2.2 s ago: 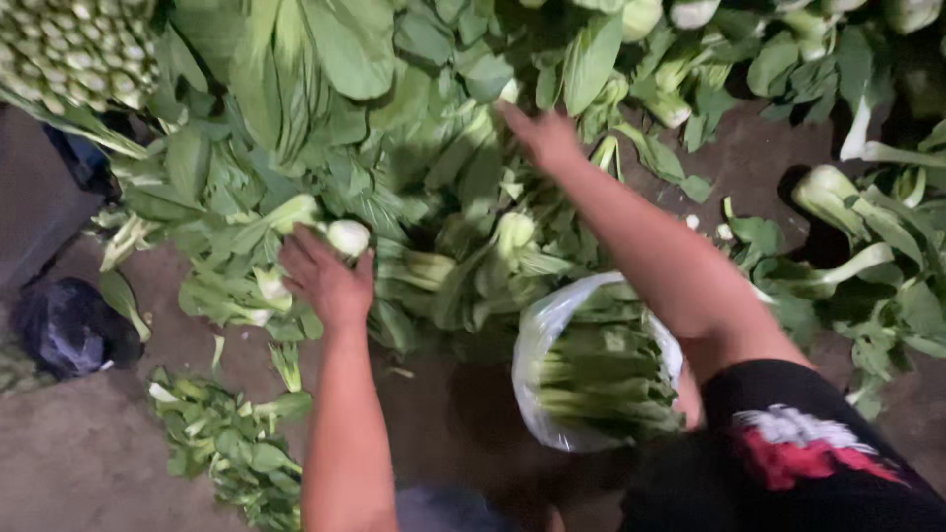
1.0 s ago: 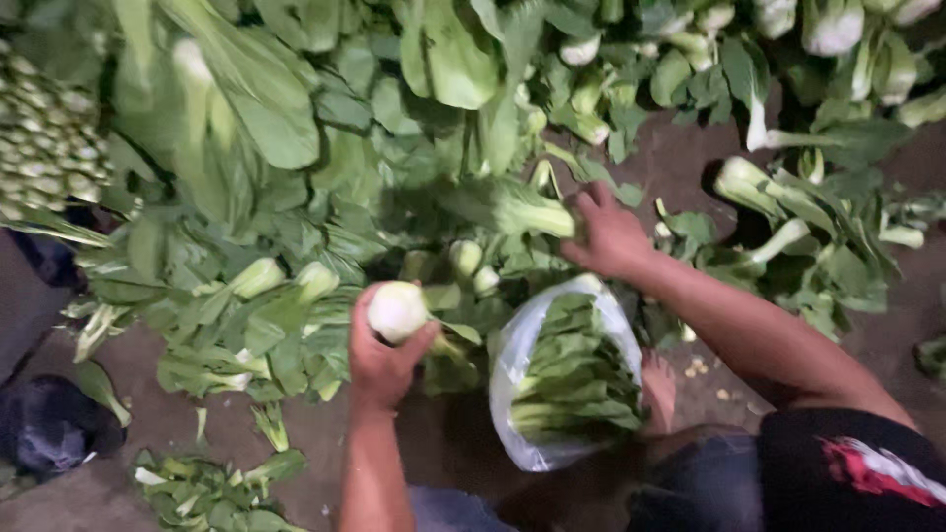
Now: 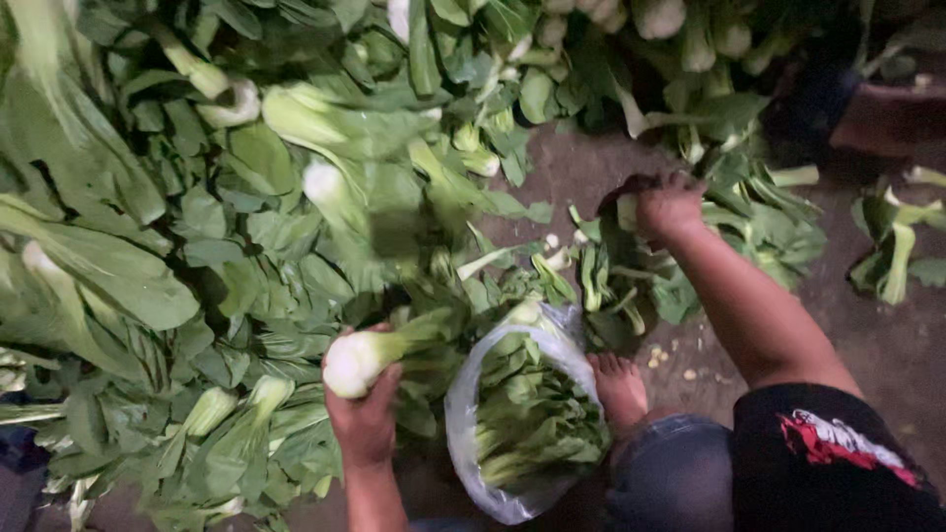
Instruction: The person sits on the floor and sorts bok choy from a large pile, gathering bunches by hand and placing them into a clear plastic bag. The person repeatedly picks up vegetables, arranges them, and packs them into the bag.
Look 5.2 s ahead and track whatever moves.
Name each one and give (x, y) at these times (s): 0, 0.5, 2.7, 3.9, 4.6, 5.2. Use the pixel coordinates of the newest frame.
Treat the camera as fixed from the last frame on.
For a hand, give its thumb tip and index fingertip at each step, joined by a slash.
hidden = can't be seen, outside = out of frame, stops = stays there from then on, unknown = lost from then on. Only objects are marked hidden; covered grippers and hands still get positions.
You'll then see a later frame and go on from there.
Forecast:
clear plastic bag: (525, 411) (525, 411) (525, 411) (513, 404) (517, 385) (506, 408)
small bunch of bok choy: (381, 355) (348, 366) (447, 345) (451, 377) (490, 403) (533, 402)
left hand: (398, 366)/(351, 329) (318, 366)/(295, 352) (388, 352)/(393, 304) (470, 380)/(433, 353) (450, 362)/(452, 356) (450, 382)/(430, 368)
right hand: (643, 211)/(639, 174) outside outside (487, 389)/(448, 287) (500, 423)/(441, 370) (472, 393)/(472, 362)

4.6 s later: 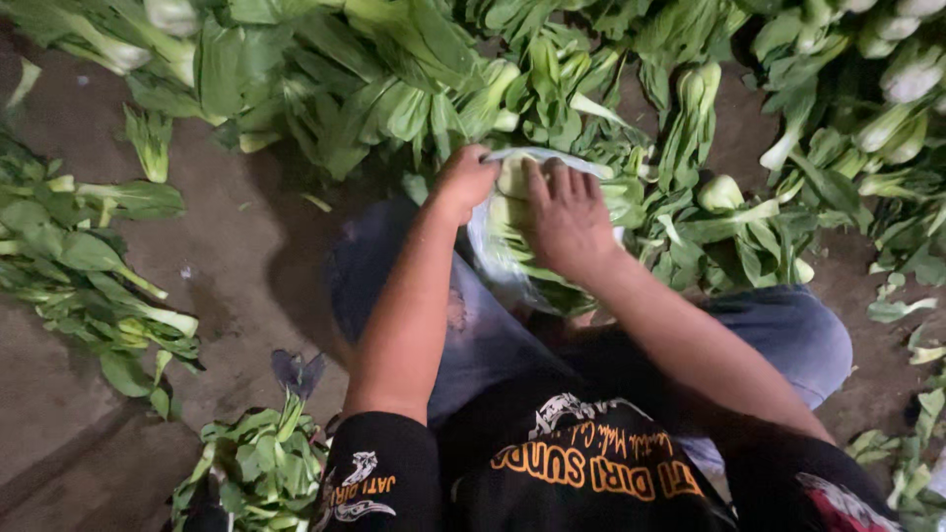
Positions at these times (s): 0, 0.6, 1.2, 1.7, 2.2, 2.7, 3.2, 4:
clear plastic bag: (544, 229) (555, 231) (536, 227) (540, 224) (564, 222) (578, 237) (588, 253) (565, 272)
small bunch of bok choy: (559, 214) (556, 250) (578, 245) (585, 246) (564, 243) (545, 257) stops
left hand: (500, 163)/(497, 162) (511, 173)/(508, 146) (592, 180)/(574, 155) (557, 169)/(544, 142) (513, 178)/(506, 160) (507, 222)/(488, 198) (420, 258)/(421, 245) (546, 199)/(554, 196)
right hand: (523, 240)/(536, 154) (506, 201)/(516, 181) (572, 194)/(569, 167) (563, 209)/(565, 178) (546, 222)/(554, 181) (606, 258)/(639, 249) (626, 285)/(643, 274) (533, 376)/(525, 360)

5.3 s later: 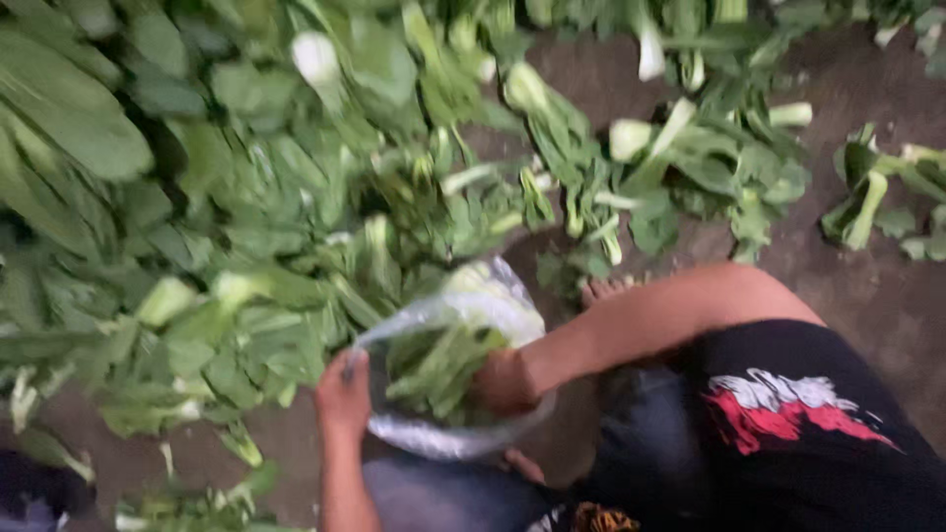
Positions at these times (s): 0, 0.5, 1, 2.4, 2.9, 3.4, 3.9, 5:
large bunch of bok choy: hidden hidden outside (493, 269) (425, 278) (466, 285) (456, 316) (432, 265)
left hand: (361, 355)/(353, 348) (352, 374)/(322, 361) (430, 302)/(408, 273) (454, 263)/(441, 200) (404, 281)/(357, 229) (426, 267)/(403, 226) (407, 305)/(390, 249) (378, 280)/(381, 229)
right hand: (501, 408)/(482, 401) outside outside (482, 226)/(461, 192) (506, 114)/(487, 83) (452, 242)/(411, 198) (490, 81)/(496, 32) (434, 245)/(428, 178)

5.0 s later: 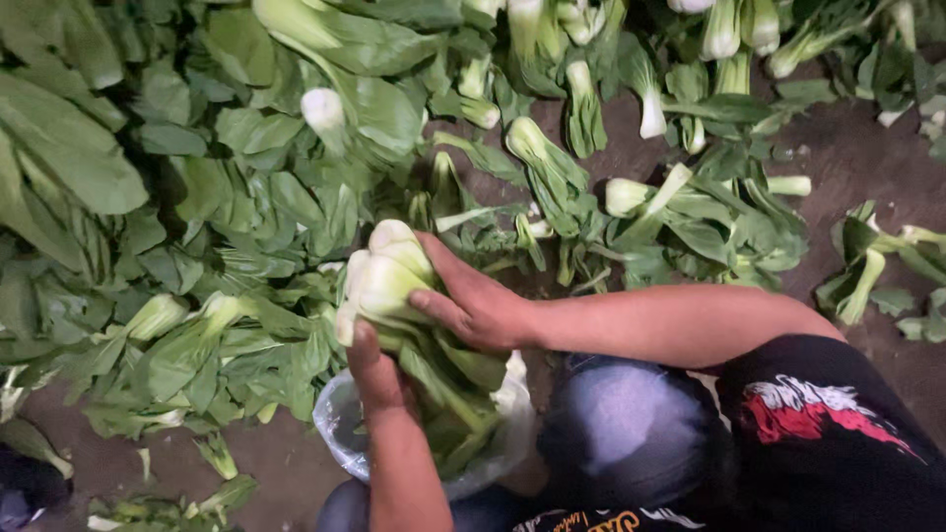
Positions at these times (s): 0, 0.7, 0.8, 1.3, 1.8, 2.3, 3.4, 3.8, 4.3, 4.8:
large bunch of bok choy: (417, 318) (412, 361) (410, 384) (450, 316) (421, 323) (408, 424) (403, 444) (408, 455) (415, 465) (405, 488)
left hand: (360, 331)/(372, 274) (399, 354)/(416, 307) (399, 365)/(422, 309) (407, 333)/(421, 279) (413, 346)/(406, 300) (391, 398)/(386, 353) (368, 421)/(360, 369) (376, 436)/(369, 382) (389, 450)/(379, 393) (386, 469)/(375, 405)
right hand: (420, 299)/(421, 231) (484, 190)/(488, 177) (511, 170)/(532, 120) (486, 292)/(476, 204) (432, 319)/(421, 243) (560, 104)/(598, 56) (568, 229)/(573, 185) (594, 183)/(553, 183) (597, 192)/(579, 178) (545, 324)/(531, 320)

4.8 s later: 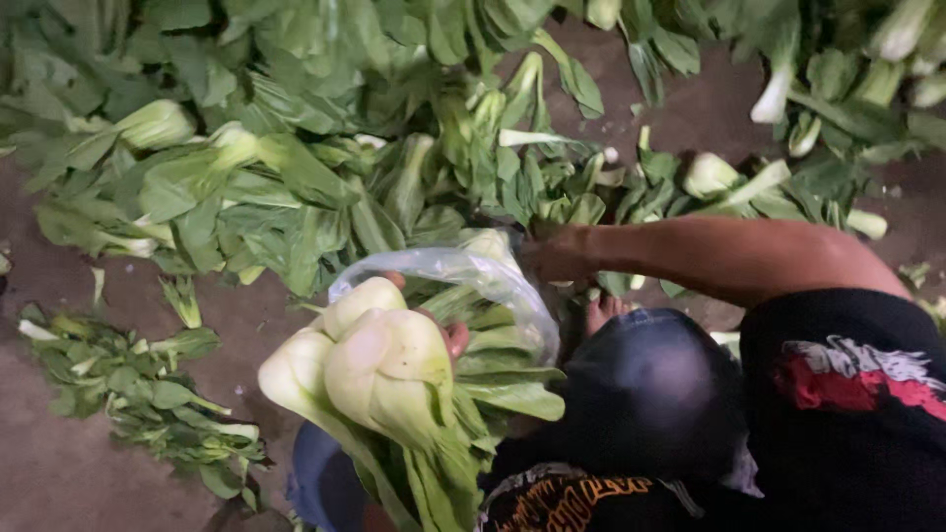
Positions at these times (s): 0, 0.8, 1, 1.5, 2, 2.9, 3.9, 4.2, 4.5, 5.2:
large bunch of bok choy: (399, 392) (415, 289) (471, 262) (453, 275) (470, 269) (438, 355) (295, 341) (360, 323) (407, 328) (467, 321)
left hand: (389, 368)/(384, 301) (412, 303)/(403, 218) (445, 289)/(381, 186) (467, 305)/(353, 234) (475, 306)/(426, 250) (418, 391)/(397, 297) (276, 344)/(287, 259) (328, 340)/(333, 270) (374, 368)/(375, 299) (391, 371)/(378, 358)
right hand: (562, 278)/(547, 270) (637, 263)/(681, 144) (511, 295)/(584, 176) (489, 288)/(575, 184) (513, 326)/(540, 184) (456, 403)/(474, 278) (273, 484)/(270, 324) (346, 430)/(321, 323) (419, 441)/(408, 311) (492, 362)/(454, 307)

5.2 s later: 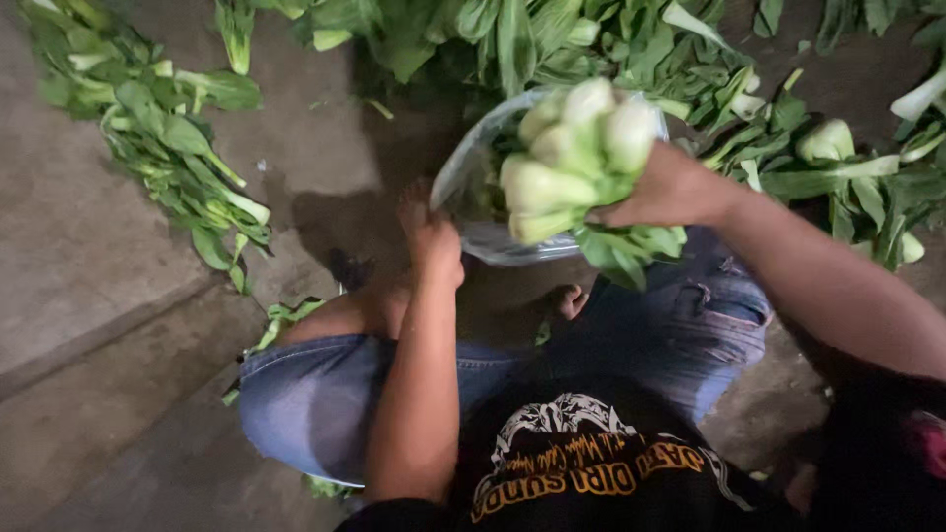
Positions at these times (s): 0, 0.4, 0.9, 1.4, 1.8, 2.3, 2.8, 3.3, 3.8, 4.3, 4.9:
clear plastic bag: (525, 180) (553, 155) (554, 165) (553, 161) (557, 153) (562, 159) (566, 165) (565, 162) (565, 165) (555, 160) (564, 161)
large bunch of bok choy: (588, 170) (581, 146) (548, 176) (536, 193) (552, 182) (555, 187) (559, 196) stops
left hand: (446, 207)/(435, 190) (479, 191)/(470, 181) (468, 192)/(465, 191) (451, 169)/(447, 161) (474, 151)/(466, 140) (474, 106)/(470, 100) (491, 112)/(490, 99) (506, 83)/(501, 74) (499, 83)/(500, 79) (489, 84)/(491, 79) (488, 71)/(492, 78)
right hand: (597, 218)/(578, 153) (577, 174)/(583, 89) (549, 200)/(557, 97) (547, 219)/(530, 117) (548, 188)/(511, 95) (502, 159)/(512, 96) (508, 131)/(526, 93) (520, 139)/(518, 110) (516, 118)/(521, 79) (517, 116)/(510, 91) (515, 130)/(515, 86)

